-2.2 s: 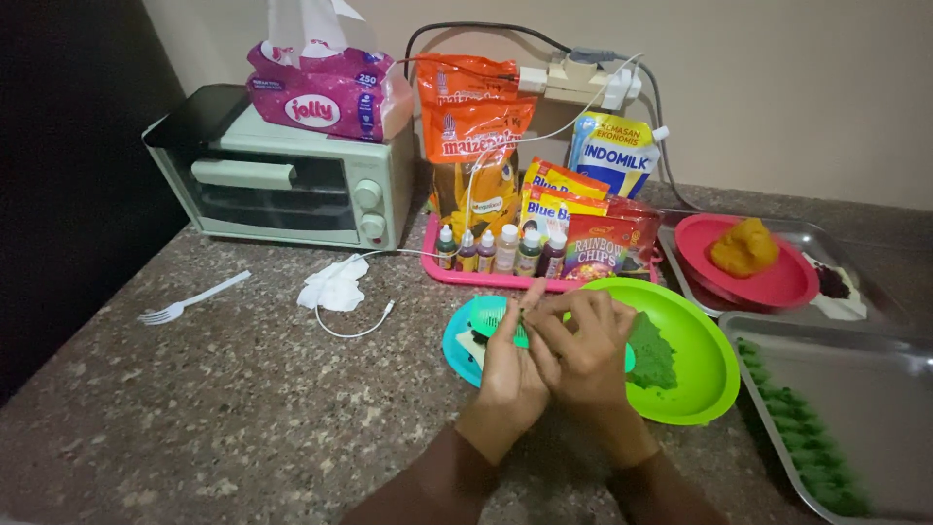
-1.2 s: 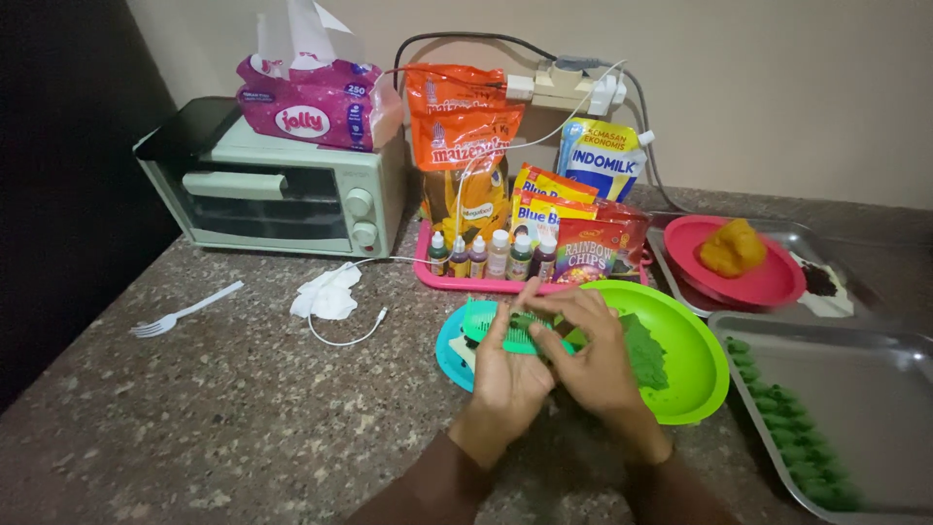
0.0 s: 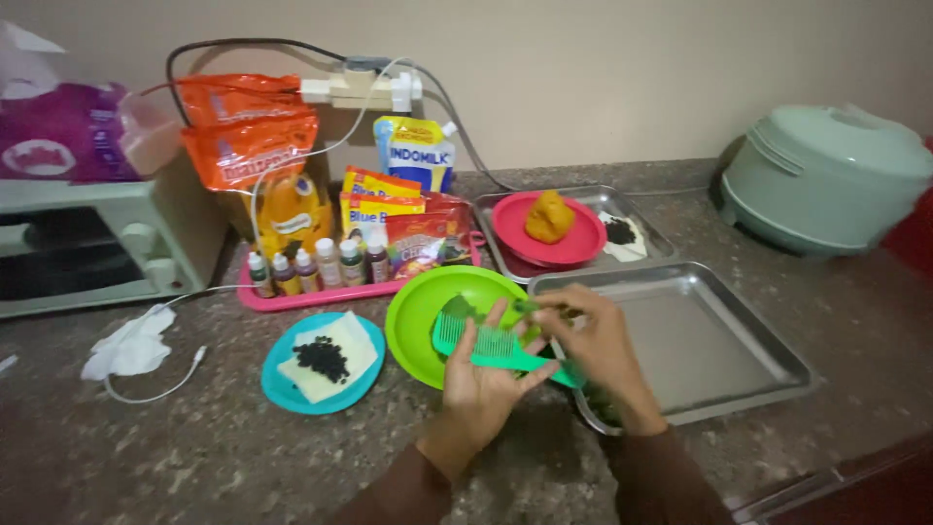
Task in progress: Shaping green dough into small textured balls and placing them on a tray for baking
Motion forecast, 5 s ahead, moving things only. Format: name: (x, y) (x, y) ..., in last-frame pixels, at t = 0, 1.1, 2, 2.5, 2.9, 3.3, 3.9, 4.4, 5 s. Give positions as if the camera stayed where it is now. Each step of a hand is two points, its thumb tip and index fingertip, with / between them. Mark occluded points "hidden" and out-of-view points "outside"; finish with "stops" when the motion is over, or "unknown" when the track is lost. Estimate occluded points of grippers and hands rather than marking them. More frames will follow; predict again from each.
teal plastic comb: (503, 354) (482, 341) (397, 312) (399, 317) (404, 316) (402, 317) (407, 316) stops
small green dough piece: (531, 309) (588, 333) stops
small green dough piece: hidden hidden hidden hidden hidden (492, 336) (421, 334) (409, 341) (396, 349)
left hand: (469, 320)/(503, 302) (448, 310)/(480, 291) (347, 299)/(380, 270) (352, 303)/(386, 278) (355, 304)/(389, 279) (352, 308)/(387, 280) (355, 302)/(392, 272) (376, 303)/(414, 279) (360, 302)/(396, 275)
right hand: (535, 317)/(530, 306) (597, 334)/(590, 329) (506, 334)/(496, 326) (472, 342)/(483, 329) (482, 339)/(485, 334) (492, 335)/(491, 335) (428, 338)/(425, 328) (409, 360)/(396, 357) (498, 322)/(498, 317)

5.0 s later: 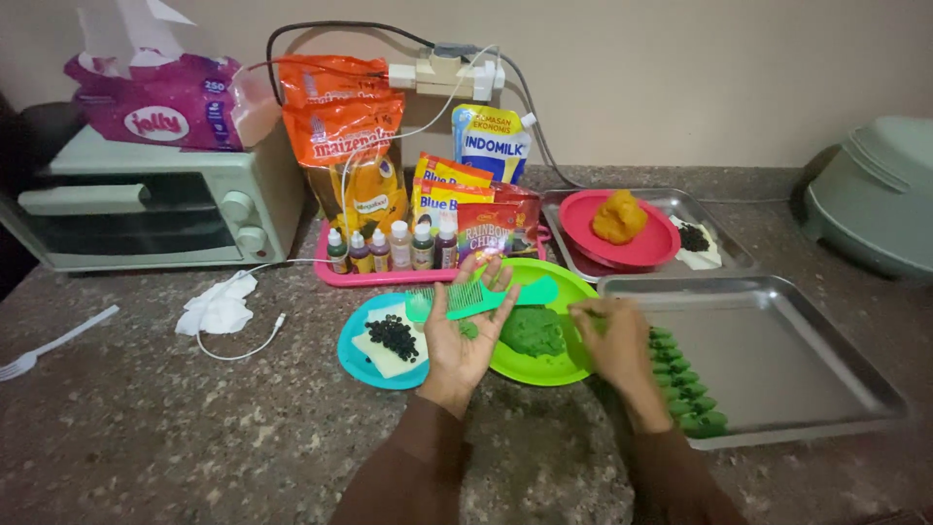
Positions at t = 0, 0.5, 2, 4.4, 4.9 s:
small green dough piece: (468, 330) (470, 328) (474, 329) (487, 338) hidden
left hand: (436, 280)/(472, 256) (437, 281)/(473, 256) (450, 274)/(486, 254) (422, 274)/(480, 245) (418, 283)/(437, 247)
right hand: (571, 311)/(570, 306) (552, 314)/(554, 319) (484, 325)/(473, 319) (491, 250)/(486, 209) (450, 296)/(444, 258)

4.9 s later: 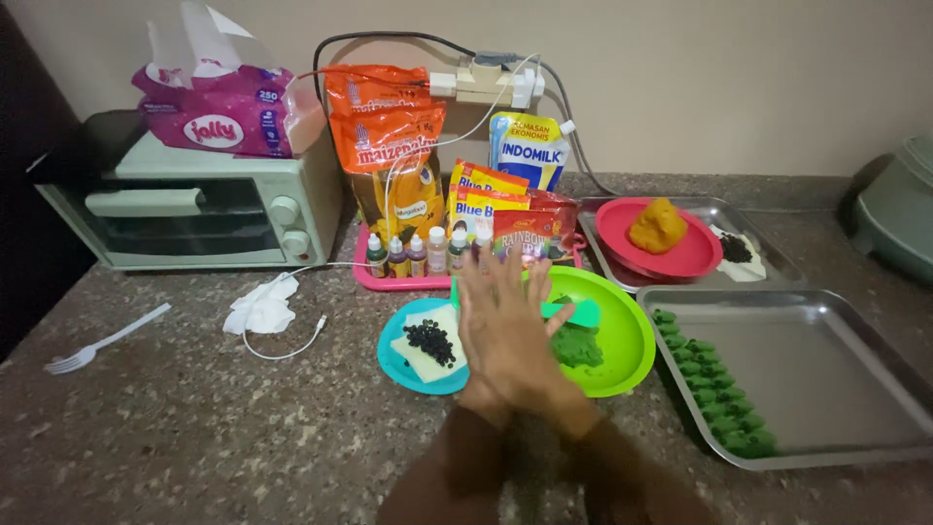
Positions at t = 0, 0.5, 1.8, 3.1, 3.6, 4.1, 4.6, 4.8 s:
teal plastic comb: (542, 312) (562, 319) (545, 325) (532, 322) (536, 328) (555, 328) (555, 325) (546, 325)
left hand: (464, 289)/(481, 254) (461, 277)/(516, 249) (497, 289)/(548, 264) (487, 289)/(525, 268) (500, 284)/(554, 263) (532, 292)/(569, 280) (520, 292)/(543, 271) (518, 291)/(539, 271)
right hand: (493, 303)/(486, 265) (511, 268)/(495, 238) (530, 223)/(534, 199) (531, 324)/(524, 309) (522, 269)/(513, 260) (537, 229)/(540, 236) (577, 290)/(573, 279) (550, 320)/(546, 300)

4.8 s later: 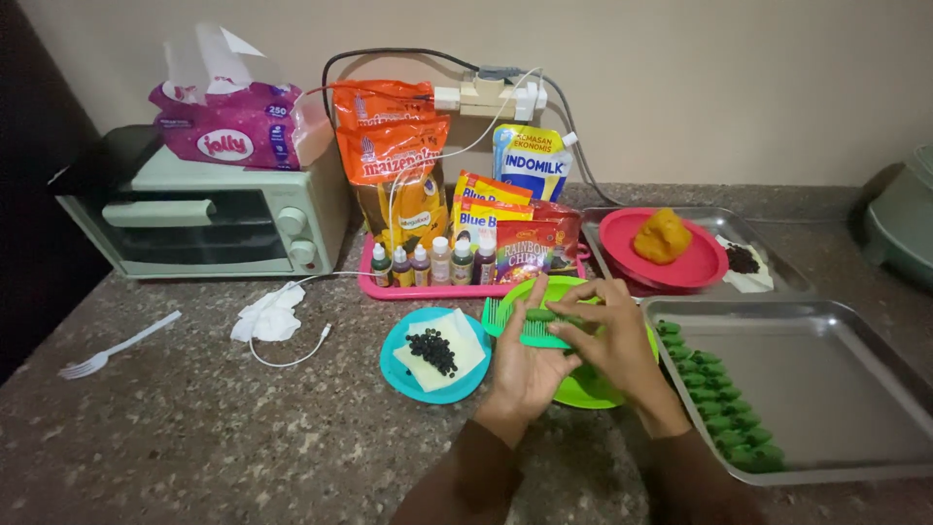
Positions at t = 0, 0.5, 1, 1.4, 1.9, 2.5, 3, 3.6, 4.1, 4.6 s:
teal plastic comb: (548, 332) (550, 332) (502, 314) (468, 329) (463, 332) (463, 330) (462, 332) (393, 306) stops
small green dough piece: (539, 315) (542, 315) (478, 299) (456, 315) (449, 316) (450, 316) (453, 318) (371, 299) stops
left hand: (520, 299)/(541, 278) (523, 299)/(549, 280) (455, 283)/(484, 261) (435, 301)/(464, 274) (426, 302)/(458, 272) (426, 302)/(458, 274) (425, 302)/(457, 282) (340, 288)/(368, 262) (343, 287)/(372, 263) (347, 287)/(377, 262)
right hand: (551, 327)/(547, 308) (557, 323)/(554, 310) (604, 298)/(608, 300) (491, 341)/(486, 298) (472, 357)/(464, 314) (478, 348)/(472, 306) (466, 330)/(467, 312) (492, 340)/(490, 335) (457, 372)/(466, 374) (459, 363)/(462, 368)

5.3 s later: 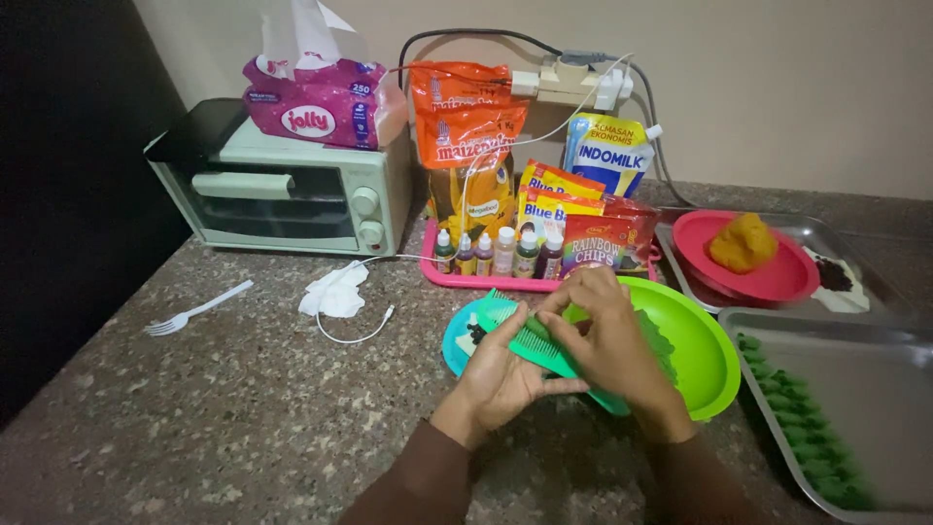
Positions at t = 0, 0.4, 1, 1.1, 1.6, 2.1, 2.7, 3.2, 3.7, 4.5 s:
teal plastic comb: (548, 354) (545, 351) (541, 349) (539, 349) (449, 298) (460, 299) (522, 339) (534, 343) (538, 341) (650, 369)
small green dough piece: (536, 327) (536, 326) (538, 321) (537, 321) (429, 288) (440, 289) (524, 320) (537, 327) (542, 325) (656, 353)
left hand: (525, 299)/(566, 292) (527, 299)/(564, 295) (518, 293)/(560, 307) (516, 292)/(558, 305) (402, 280)/(432, 255) (411, 282)/(443, 258) (507, 305)/(538, 292) (517, 306)/(556, 291) (514, 306)/(564, 297) (631, 326)/(673, 314)
right hand: (541, 317)/(544, 315) (541, 322)/(536, 319) (532, 331)/(527, 317) (530, 331)/(525, 315) (537, 347)/(534, 346) (528, 363)/(527, 362) (524, 330)/(525, 330) (526, 339)/(529, 309) (526, 338)/(526, 315) (661, 369)/(666, 344)

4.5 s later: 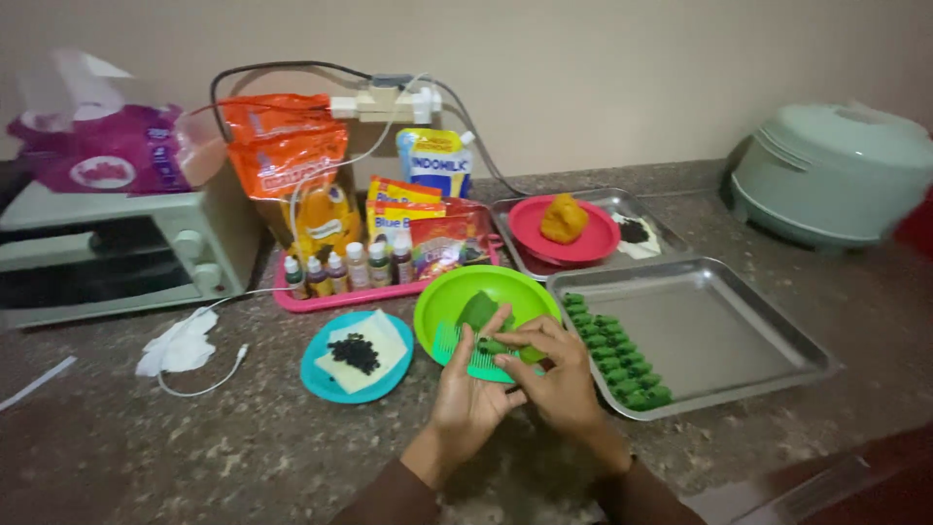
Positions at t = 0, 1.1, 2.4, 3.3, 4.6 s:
teal plastic comb: (493, 362) (515, 350) (449, 328) (453, 332) (457, 331)
small green dough piece: (493, 346) (622, 334) hidden (617, 338) (617, 338)
small green dough piece: hidden hidden hidden (532, 362) (471, 360)
left hand: (468, 326)/(507, 308) (472, 318)/(509, 298) (393, 317)/(429, 284) (399, 320)/(433, 291) (407, 315)/(440, 287)
right hand: (495, 360)/(495, 336) (630, 333)/(643, 343) (560, 356)/(553, 346) (535, 376)/(542, 367) (468, 372)/(475, 350)

